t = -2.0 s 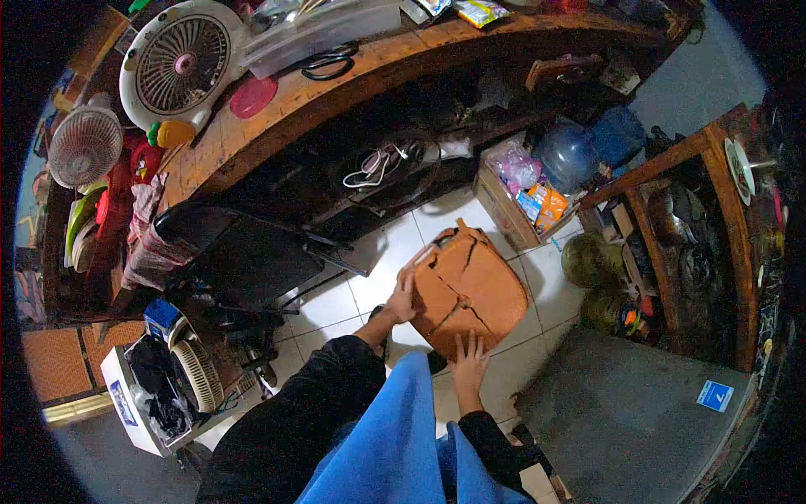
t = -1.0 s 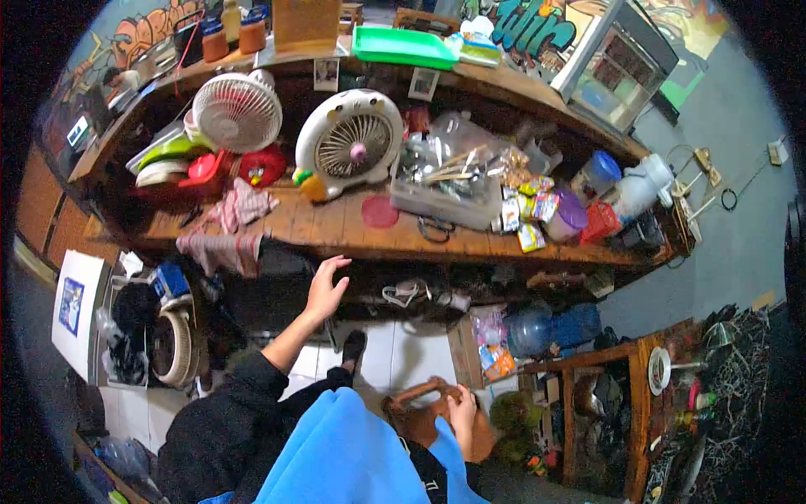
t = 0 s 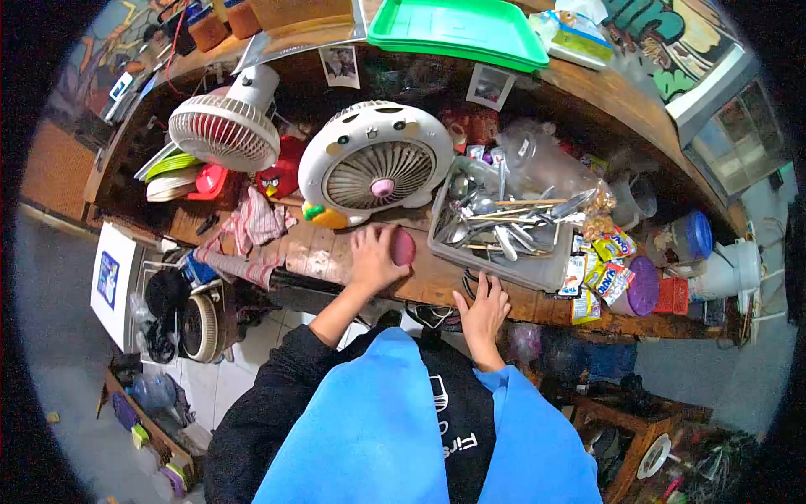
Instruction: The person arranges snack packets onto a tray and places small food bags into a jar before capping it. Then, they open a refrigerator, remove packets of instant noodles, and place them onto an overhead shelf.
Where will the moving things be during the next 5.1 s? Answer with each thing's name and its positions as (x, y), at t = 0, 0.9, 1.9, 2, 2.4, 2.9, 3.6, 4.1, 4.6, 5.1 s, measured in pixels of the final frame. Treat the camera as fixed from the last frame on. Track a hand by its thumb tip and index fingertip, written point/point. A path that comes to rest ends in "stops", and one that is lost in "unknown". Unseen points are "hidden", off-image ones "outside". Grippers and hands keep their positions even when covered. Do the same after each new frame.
black scissors: (471, 285) (432, 296) (212, 333) (186, 322) (120, 261) hidden hidden hidden hidden hidden
left hand: (404, 267)/(395, 223) (393, 318)/(358, 307) (198, 346)/(201, 331) (176, 334)/(180, 321) (112, 270)/(115, 260) (123, 225)/(131, 217) (341, 291)/(351, 275) (452, 254)/(452, 248) (454, 255)/(453, 247) (493, 279)/(494, 263)
right hand: (459, 294)/(484, 272) (425, 325)/(438, 314) (213, 305)/(205, 294) (185, 300)/(178, 290) (116, 253)/(110, 238) (123, 246)/(111, 231) (444, 286)/(449, 274) (455, 297)/(465, 284) (499, 342)/(502, 340) (540, 334)/(541, 331)

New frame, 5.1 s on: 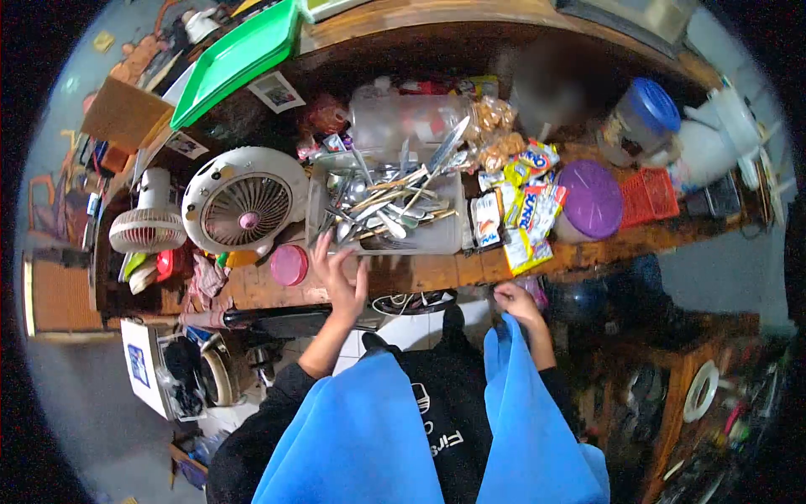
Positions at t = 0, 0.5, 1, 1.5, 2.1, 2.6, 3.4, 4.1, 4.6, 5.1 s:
green plastic tray: (237, 60) (237, 60) (237, 60) (234, 76) (302, 168) (344, 231) (354, 221) (322, 228) (379, 213) (382, 225)
Sukro snack packet: (538, 210) (538, 210) (538, 210) (538, 210) (538, 210) (538, 210) (538, 210) (538, 210) (541, 206) (460, 235)
left hand: (363, 262)/(350, 247) (390, 266)/(374, 255) (366, 224)/(359, 212) (254, 90)/(235, 60) (300, 275)/(301, 265) (354, 302)/(362, 288) (358, 302)/(367, 289) (331, 317)/(336, 306) (397, 288)/(411, 276) (434, 248)/(415, 192)
right hand: (493, 294)/(496, 290) (509, 232)/(511, 226) (493, 230)/(493, 220) (443, 232)/(440, 216) (410, 215)/(404, 189) (433, 236)/(429, 214) (455, 142)/(465, 145) (430, 177)/(439, 188) (537, 219)/(560, 221) (485, 249)/(479, 222)

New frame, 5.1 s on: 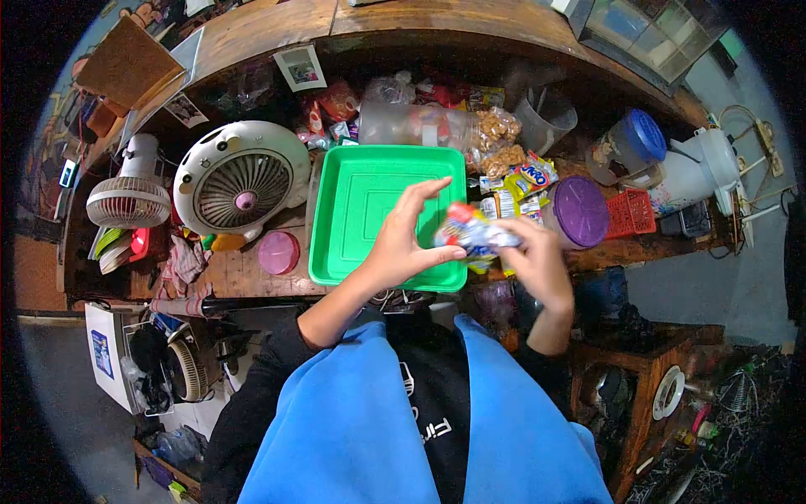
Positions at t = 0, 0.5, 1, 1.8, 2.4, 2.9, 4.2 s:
Sukro snack packet: (476, 234) (370, 202) (357, 166) (355, 141) stops
Sukro snack packet: (530, 176) (530, 180) (410, 166) (417, 151) stops
black TicTac snack packet: (481, 219) (481, 219) hidden hidden (498, 237) (357, 191) (357, 158)
Sukro snack packet: (529, 208) (529, 208) (529, 208) (529, 208) (542, 220) (501, 184) (419, 167)
left hand: (461, 243)/(448, 188) (355, 198)/(345, 185) (340, 151)/(354, 132) (497, 225)/(516, 214) (515, 218)/(516, 215) (335, 135)/(352, 147) (499, 198)/(521, 186)
right hand: (500, 249)/(497, 223) (530, 182)/(552, 182) (420, 158)/(422, 139) (547, 230)/(548, 230) (534, 224)/(536, 218) (526, 176)/(538, 172) (538, 252)/(550, 250)

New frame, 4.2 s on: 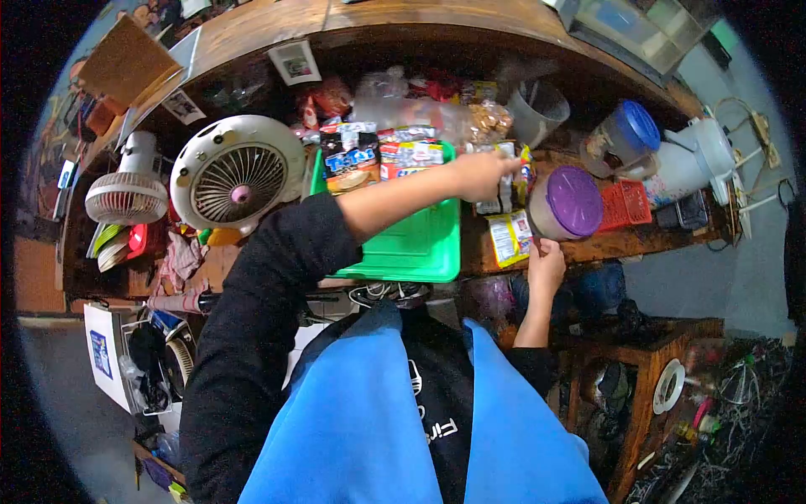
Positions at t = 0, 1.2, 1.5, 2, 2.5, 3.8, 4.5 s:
Sukro snack packet: (520, 174) (332, 199) (344, 198) (340, 186) stops
Sukro snack packet: (510, 238) (416, 228) (399, 205) (407, 186) stops
black TicTac snack packet: (487, 199) (487, 199) (487, 199) (487, 199) (480, 195) (385, 217) (339, 215)
Sukro snack packet: hidden (495, 178) (495, 178) (495, 178) (509, 173) (390, 236) (416, 226)
left hand: (491, 187)/(514, 176) (341, 191)/(348, 156) (352, 186)/(366, 162) (437, 162)/(450, 144) (477, 240)/(482, 223) (370, 230)/(394, 210) (324, 209)/(316, 195)
right hand: (533, 243)/(545, 241) (435, 215)/(455, 216) (400, 187)/(426, 181) (519, 179)/(525, 168) (512, 169)/(523, 157) (411, 234)/(412, 182) (426, 212)/(443, 204)

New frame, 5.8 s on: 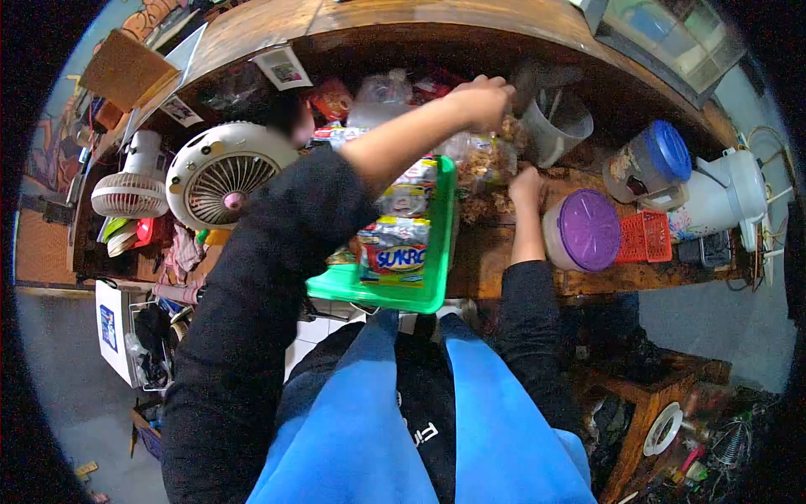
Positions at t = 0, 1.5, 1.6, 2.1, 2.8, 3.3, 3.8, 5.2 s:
Sukro snack packet: hidden (517, 106) (521, 99) (264, 242) (288, 273) (311, 275) (247, 257) (247, 257)
Sukro snack packet: hidden (545, 182) (550, 181) (316, 258) (352, 283) (354, 286) (346, 262) (346, 262)
left hand: (496, 116)/(507, 95) (488, 82)/(489, 77) (477, 73)/(477, 70) (276, 173)/(296, 194) (330, 254)/(356, 241) (332, 265)/(356, 234) (340, 230)/(349, 193) (416, 219)/(409, 166)
right hand: (504, 170)/(514, 164) (537, 207)/(555, 207) (540, 209)/(551, 211) (348, 271)/(371, 255) (383, 275)/(406, 240) (389, 279)/(399, 241) (421, 234)/(451, 201) (487, 183)/(484, 146)

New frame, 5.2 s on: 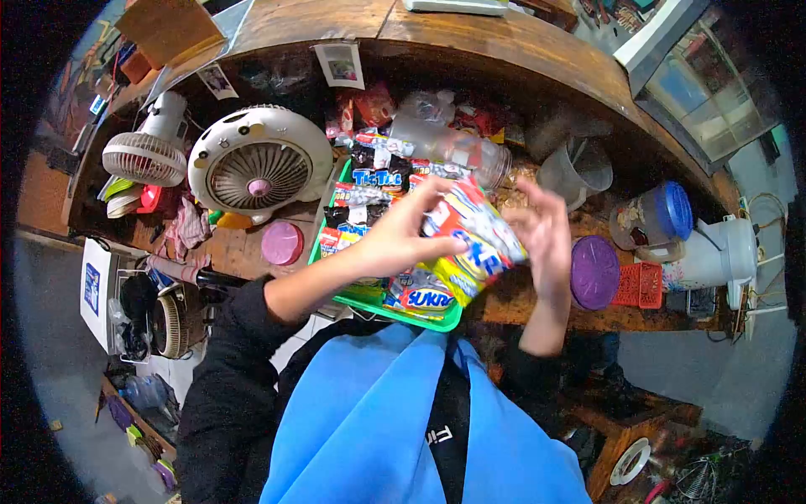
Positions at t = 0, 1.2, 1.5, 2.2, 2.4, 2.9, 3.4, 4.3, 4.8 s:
green plastic tray: (393, 246) (393, 246) (393, 246) (393, 246) (393, 246) (400, 238) (394, 243) (324, 53) (338, 33)
Sukro snack packet: (460, 227) (329, 268) (327, 271) (335, 280) (337, 289) (323, 299) stops
Sukro snack packet: (484, 249) (394, 298) (385, 302) (394, 300) (395, 303) (400, 313) stops
soft tissue pack: outside outside outside outside outside outside outside outside (473, 3)
left hand: (466, 249)/(463, 196) (337, 267)/(328, 242) (336, 262)/(309, 222) (349, 292)/(344, 243) (348, 294)/(348, 252) (317, 277)/(289, 224) (300, 281)/(300, 259) (178, 102)/(201, 80) (237, 38)/(244, 44)
right hand: (533, 228)/(531, 190) (409, 308)/(428, 281) (407, 316)/(414, 268) (405, 297)/(440, 278) (404, 302)/(436, 282) (471, 284)/(487, 273) (465, 298)/(468, 273) outside (534, 46)/(536, 33)

